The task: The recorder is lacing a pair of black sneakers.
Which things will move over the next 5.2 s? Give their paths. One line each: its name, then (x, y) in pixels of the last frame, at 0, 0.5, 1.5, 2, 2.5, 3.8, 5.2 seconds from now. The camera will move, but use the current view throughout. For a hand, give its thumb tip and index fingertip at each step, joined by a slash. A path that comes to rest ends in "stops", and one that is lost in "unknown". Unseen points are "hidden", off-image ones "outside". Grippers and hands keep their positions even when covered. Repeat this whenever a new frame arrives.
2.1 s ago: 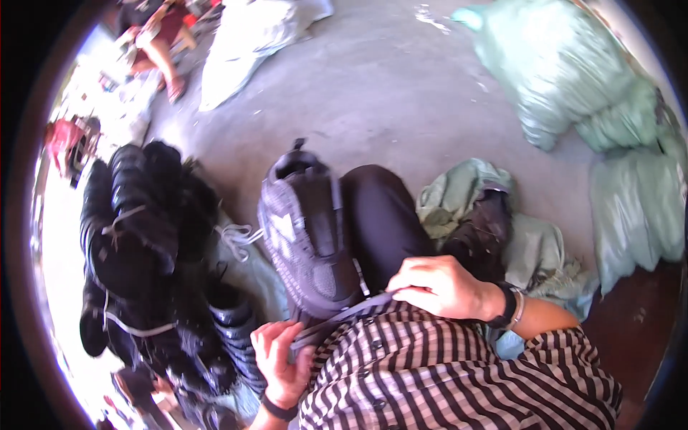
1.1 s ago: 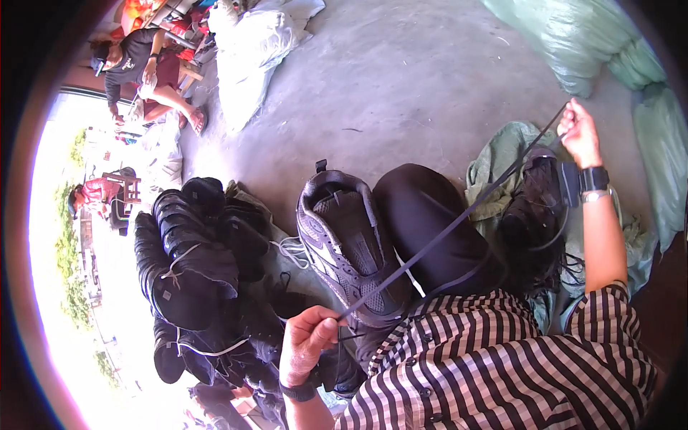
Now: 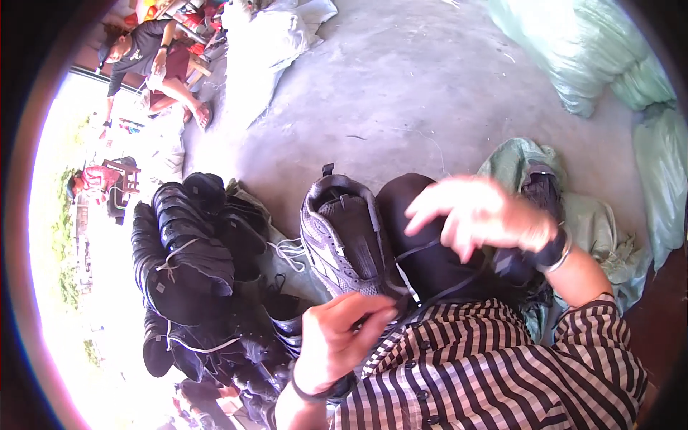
black sneaker: (349, 243) (349, 243) (356, 259) (364, 254) (361, 252) (360, 253) (367, 247)
black shoelace: (414, 254) (436, 235) (374, 243) (360, 211) (365, 208) (371, 264) (401, 261)
left hand: (386, 312)/(385, 305) (345, 316)/(350, 319) (349, 228)/(325, 200) (347, 222)/(331, 198) (341, 223)/(328, 200) (371, 278)/(325, 237) (370, 276)/(343, 230)
right hand: (448, 220)/(418, 208) (522, 143)/(519, 149) (392, 228)/(386, 226) (377, 205)/(369, 207) (382, 204)/(366, 203) (372, 254)/(363, 251) (404, 252)/(402, 252)

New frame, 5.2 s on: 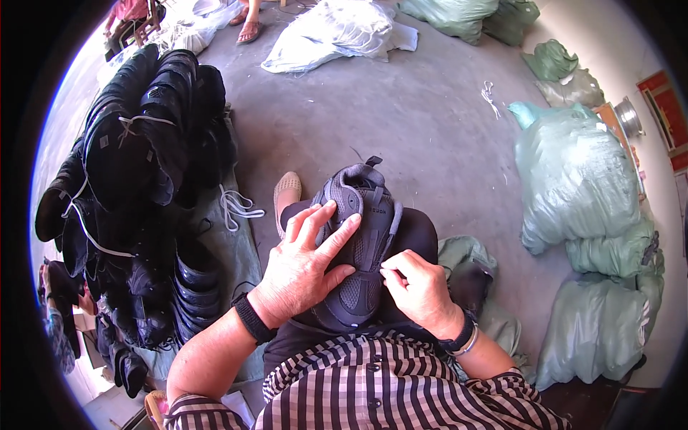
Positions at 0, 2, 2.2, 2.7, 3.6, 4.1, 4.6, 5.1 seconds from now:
black sneaker: (358, 245) (349, 241) (348, 240) (342, 240) stops
black shoelace: (382, 273) (355, 271) (367, 271) (359, 272) (353, 273) (352, 271) (343, 266) (368, 265)
left hand: (344, 272)/(359, 218) (337, 271)/(346, 221) (333, 273)/(337, 229) (326, 275)/(331, 231) (327, 277)/(334, 234) (334, 272)/(343, 266) (256, 250)/(260, 249) (197, 223)/(205, 220)
right hand: (388, 267)/(390, 265) (366, 268)/(369, 268) (374, 275)/(380, 272) (367, 276)/(376, 273) (359, 274)/(366, 270) (362, 273)/(366, 269) (408, 281)/(402, 284) (453, 260)/(439, 264)

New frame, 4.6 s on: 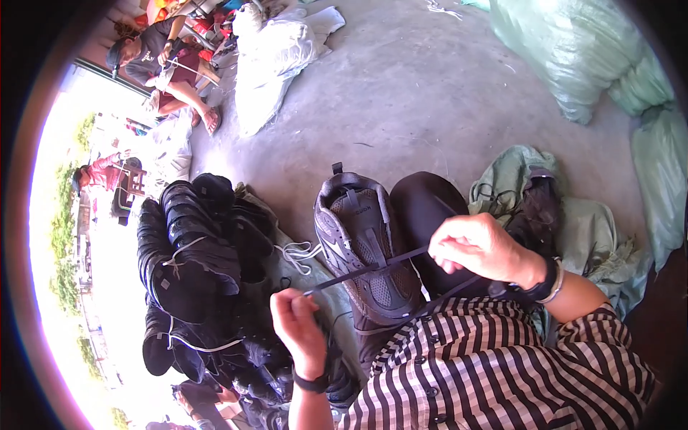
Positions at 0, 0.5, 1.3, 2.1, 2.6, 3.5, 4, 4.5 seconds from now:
black sneaker: (365, 249) (365, 249) (365, 249) (365, 249) (365, 249) (362, 234) stops
black shoelace: (371, 269) (388, 258) (381, 270) (418, 290) (421, 268) (403, 269) (401, 264) (400, 261)
left hand: (302, 292)/(305, 289) (249, 300)/(253, 294) (211, 324)/(213, 316) (409, 293)/(418, 288) (391, 305)/(394, 300) (392, 247)/(385, 244) (390, 257)/(388, 253) (390, 261)/(385, 254)
right hand: (435, 251)/(434, 255) (477, 202)/(464, 214) (557, 168)/(552, 168) (440, 291)/(452, 294) (480, 231)/(474, 213) (413, 260)/(416, 258) (411, 261)/(416, 261) (402, 267)/(409, 274)

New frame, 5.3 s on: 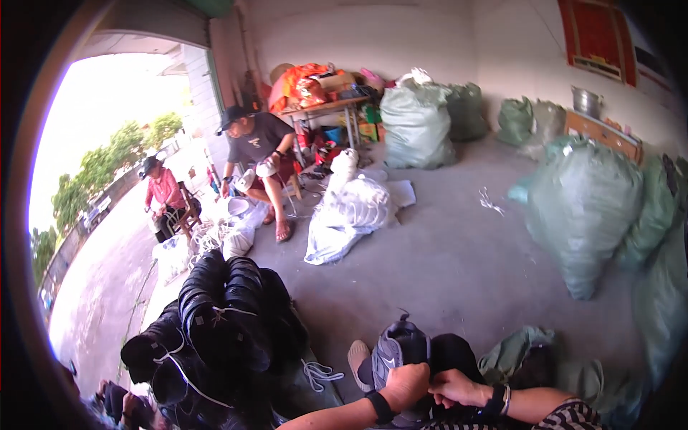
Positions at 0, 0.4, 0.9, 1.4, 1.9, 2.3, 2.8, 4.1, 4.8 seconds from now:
black sneaker: (400, 361) (408, 357) (410, 354) (410, 354) (413, 354) (409, 354) (407, 358) (395, 375) (396, 377)
black shoelace: (430, 387) hidden hidden hidden hidden hidden (437, 372) hidden hidden
left hand: (425, 380)/(418, 378) (432, 379)/(427, 379) (438, 377)/(433, 375) (438, 375)/(434, 374) (439, 375)/(436, 373) (441, 382)/(434, 384) (434, 380)/(430, 379) (417, 382)/(413, 381) (421, 384)/(423, 377)
right hand: (427, 388)/(430, 393) (436, 380)/(438, 376) (441, 379)/(442, 384) (441, 377)/(442, 384) (443, 374)/(443, 382) (439, 378)/(437, 384) (434, 378)/(435, 363) (425, 388)/(431, 382) (426, 387)/(435, 385)

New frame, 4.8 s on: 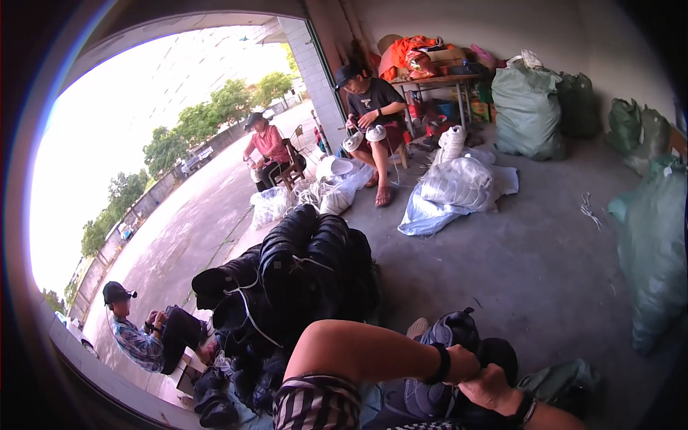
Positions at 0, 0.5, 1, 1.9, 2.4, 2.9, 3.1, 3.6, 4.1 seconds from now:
black shoelace: hidden (457, 366) (527, 376) (469, 359) (460, 373) (451, 376) stops
left hand: (455, 381)/(460, 375) (456, 363)/(453, 352) (432, 366)/(436, 352) (436, 382)/(430, 386) (434, 385)/(429, 389) (441, 383)/(432, 382) (439, 385)/(431, 385) (440, 381)/(449, 360) (440, 384)/(443, 371)
right hand: (459, 386)/(467, 387) (458, 368)/(457, 365) (619, 333)/(615, 333) (460, 360)/(456, 355) (456, 374)/(448, 374) (455, 377)/(447, 378) (450, 375)/(443, 376) (447, 381)/(444, 376) (450, 375)/(450, 371)

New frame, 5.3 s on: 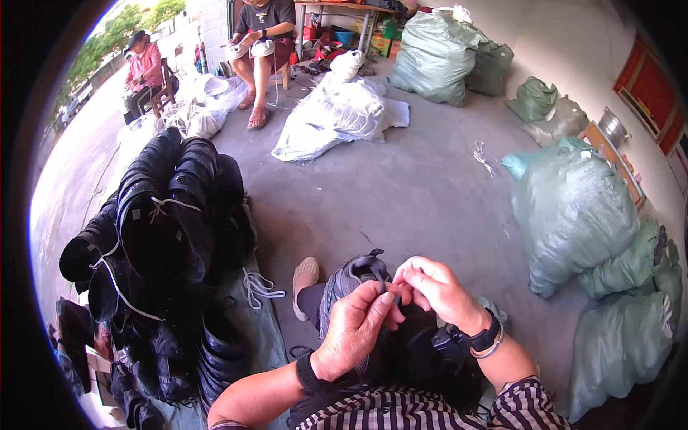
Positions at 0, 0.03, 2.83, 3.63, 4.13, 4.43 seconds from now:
black shoelace: (384, 286) (385, 286) (380, 328) (377, 331) (374, 333) (371, 336)
left hand: (387, 294)/(400, 292) (388, 295)/(400, 293) (331, 337)/(326, 335) (356, 348)/(342, 347) (325, 353)/(317, 356) (313, 349)/(300, 363)
right hand: (404, 274)/(397, 279) (405, 274)/(396, 280) (406, 322)/(403, 335) (385, 342)/(391, 345) stops

